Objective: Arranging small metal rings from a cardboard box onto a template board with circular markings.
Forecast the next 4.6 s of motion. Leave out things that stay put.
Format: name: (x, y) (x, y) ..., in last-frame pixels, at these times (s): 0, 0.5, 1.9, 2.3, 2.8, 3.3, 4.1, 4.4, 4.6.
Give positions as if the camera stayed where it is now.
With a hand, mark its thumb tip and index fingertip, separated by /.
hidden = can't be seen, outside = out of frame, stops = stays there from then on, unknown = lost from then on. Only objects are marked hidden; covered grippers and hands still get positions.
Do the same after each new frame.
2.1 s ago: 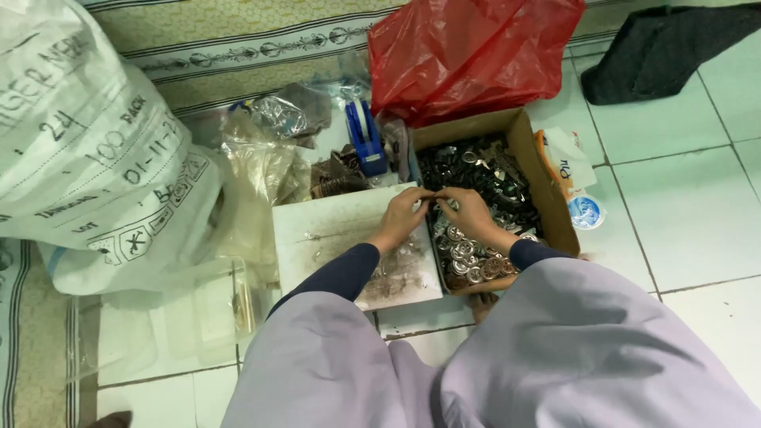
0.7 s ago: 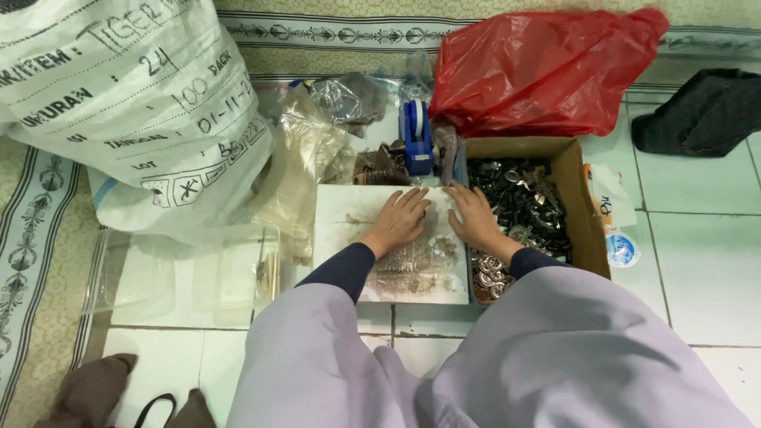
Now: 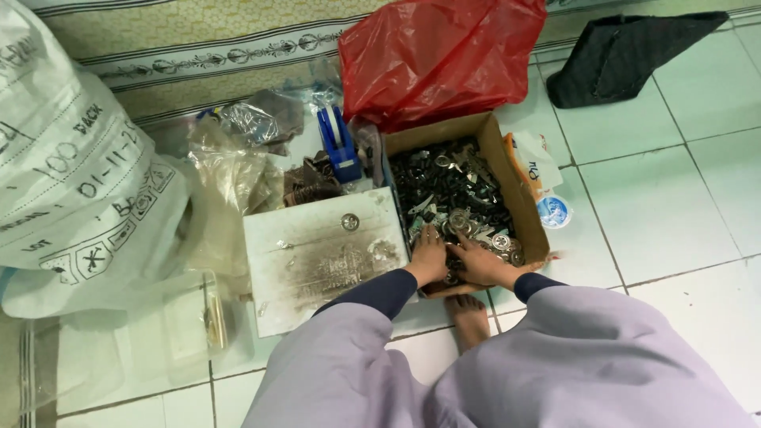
round silver metal ring: hidden hidden (439, 211) (379, 211) (329, 223) stops
left hand: (446, 269)/(436, 237) (433, 261)/(435, 255) (433, 213)/(433, 204) (370, 215)/(380, 206) (331, 236)/(335, 223) (343, 245)/(340, 221) (426, 227)/(423, 204) (448, 264)/(444, 249) (441, 271)/(440, 250)
right hand: (461, 275)/(450, 246) (463, 269)/(459, 250) (437, 212)/(440, 202) (378, 213)/(374, 195) (347, 247)/(343, 227) (354, 248)/(347, 221) (425, 217)/(424, 195) (450, 258)/(446, 226) (457, 268)/(443, 238)

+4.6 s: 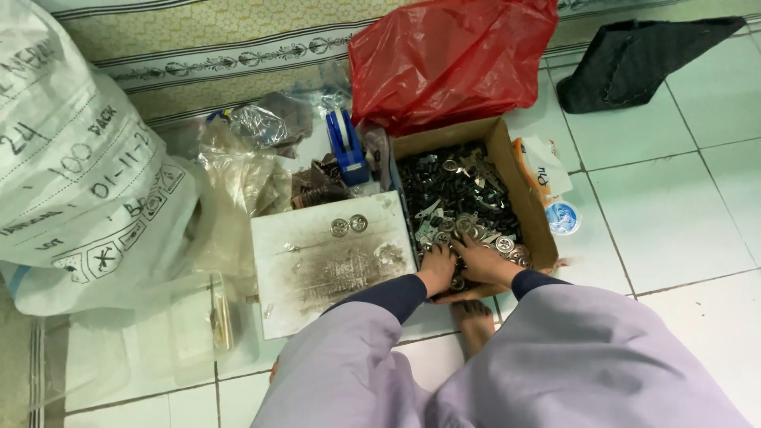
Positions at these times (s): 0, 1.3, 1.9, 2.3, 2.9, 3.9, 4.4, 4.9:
round silver metal ring: hidden (446, 205) (414, 206) (363, 205) hidden (316, 223) stops
left hand: (449, 276)/(448, 254) (452, 211)/(444, 214) (415, 205)/(409, 205) (363, 199)/(361, 204) (317, 223)/(306, 209) (351, 257)/(337, 222) stops
right hand: (465, 274)/(452, 243) (456, 206)/(452, 200) (419, 206)/(417, 202) (369, 205)/(371, 200) (355, 235)/(348, 220) (345, 249)/(342, 222) stops

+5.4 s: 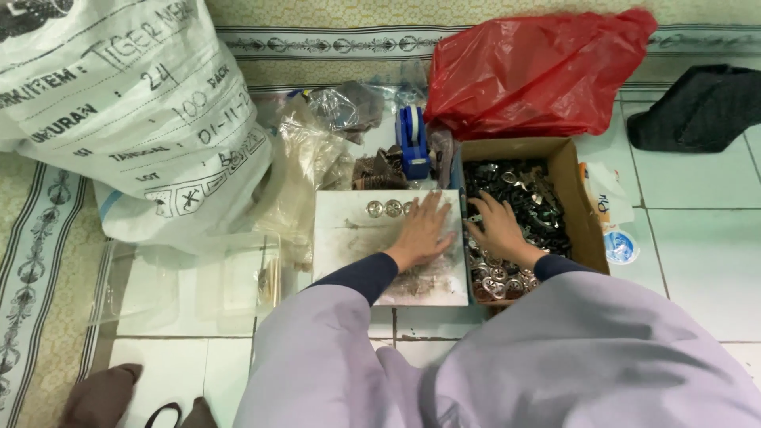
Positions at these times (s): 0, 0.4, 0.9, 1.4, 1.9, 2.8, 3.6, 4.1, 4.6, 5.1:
round silver metal ring: hidden hidden hidden hidden (513, 238) (445, 206) (413, 225) stops
left hand: (454, 235)/(449, 204) (504, 283)/(503, 259) (486, 279)/(491, 268) (493, 262)/(497, 259) (508, 240)/(505, 236) (444, 205)/(440, 204) (388, 211)/(389, 204) (400, 231)/(403, 207) (402, 231)/(400, 205) (410, 224)/(406, 198)
right hand: (468, 222)/(470, 199) (513, 281)/(515, 248) (505, 286)/(504, 266) (504, 276)/(504, 262) (515, 235)/(514, 238) (444, 206)/(443, 205) (420, 225)/(418, 222) (416, 222)/(415, 210) (417, 224)/(412, 212) (426, 214)/(422, 202)

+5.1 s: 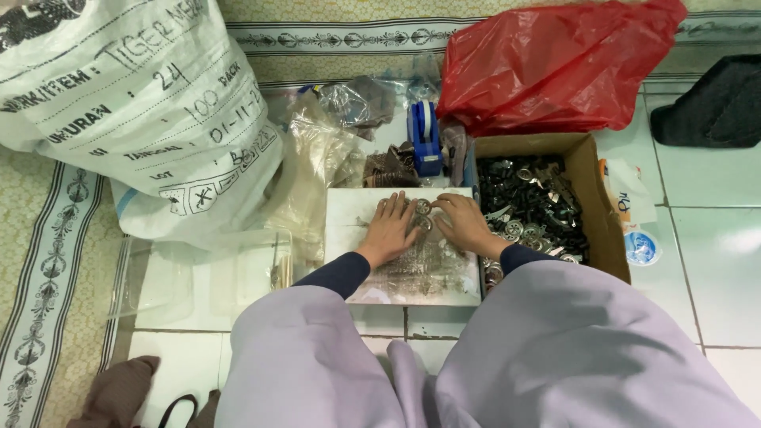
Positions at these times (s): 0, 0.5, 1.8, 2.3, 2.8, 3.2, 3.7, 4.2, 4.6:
round silver metal ring: hidden hidden (519, 227) (504, 217) (430, 222) (424, 222) (416, 223) (408, 224) hidden
left hand: (419, 228)/(416, 201) (519, 259)/(516, 233) (518, 230)/(515, 228) (502, 215)/(497, 212) (425, 224)/(421, 219) (394, 227)/(396, 227) (408, 247)/(407, 231) (398, 223)/(405, 206) (406, 226)/(409, 208)
right hand: (436, 217)/(432, 204) (524, 243)/(526, 218) (530, 231)/(531, 234) (508, 224)/(507, 218) (443, 225)/(436, 211) (422, 229)/(414, 213) (424, 232)/(420, 223) (426, 229)/(420, 215) (424, 227)/(419, 213)

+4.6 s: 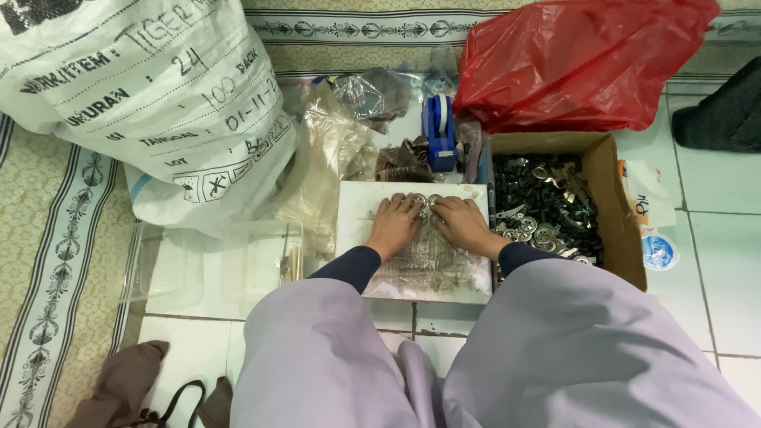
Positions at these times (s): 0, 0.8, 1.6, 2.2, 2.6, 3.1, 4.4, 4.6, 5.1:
round silver metal ring: hidden hidden hidden hidden hidden (545, 235) (402, 221) (402, 220) hidden
left hand: (418, 220)/(421, 203) (456, 220)/(456, 197) (516, 285)/(533, 250) (510, 262)/(522, 252) (499, 261)/(516, 248) (554, 243)/(545, 229) (399, 233)/(400, 224) (401, 223)/(402, 213) (408, 217)/(408, 201)
right hand: (436, 222)/(431, 208) (488, 201)/(489, 184) (552, 290)/(551, 262) (569, 278)/(565, 266) (569, 276)/(566, 255) (546, 244)/(548, 240) (428, 228)/(418, 212) (424, 228)/(419, 217) (425, 225)/(421, 209)

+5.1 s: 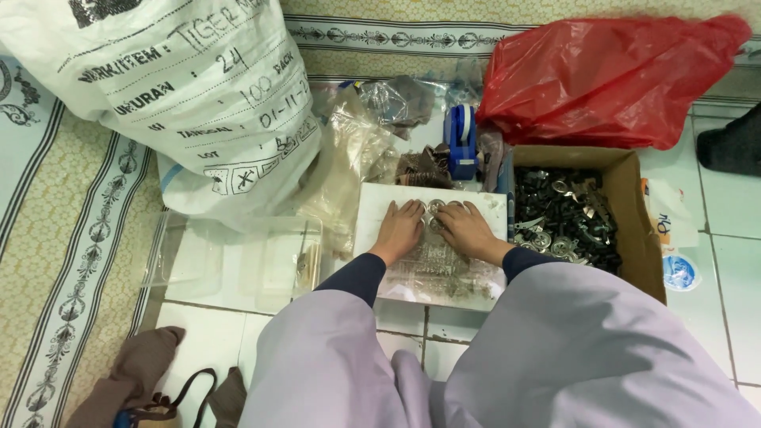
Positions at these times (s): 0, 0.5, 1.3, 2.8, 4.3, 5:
round silver metal ring: hidden hidden hidden (565, 252) (448, 244) hidden
left hand: (422, 222)/(424, 207) (438, 221)/(441, 200) (526, 286)/(530, 263) (563, 254)/(559, 248) (444, 259)/(447, 249) (436, 234)/(431, 205)
right hand: (439, 231)/(436, 215) (462, 218)/(459, 199) (553, 290)/(550, 268) (560, 262)/(566, 232) (465, 254)/(451, 241) (450, 244)/(444, 219)

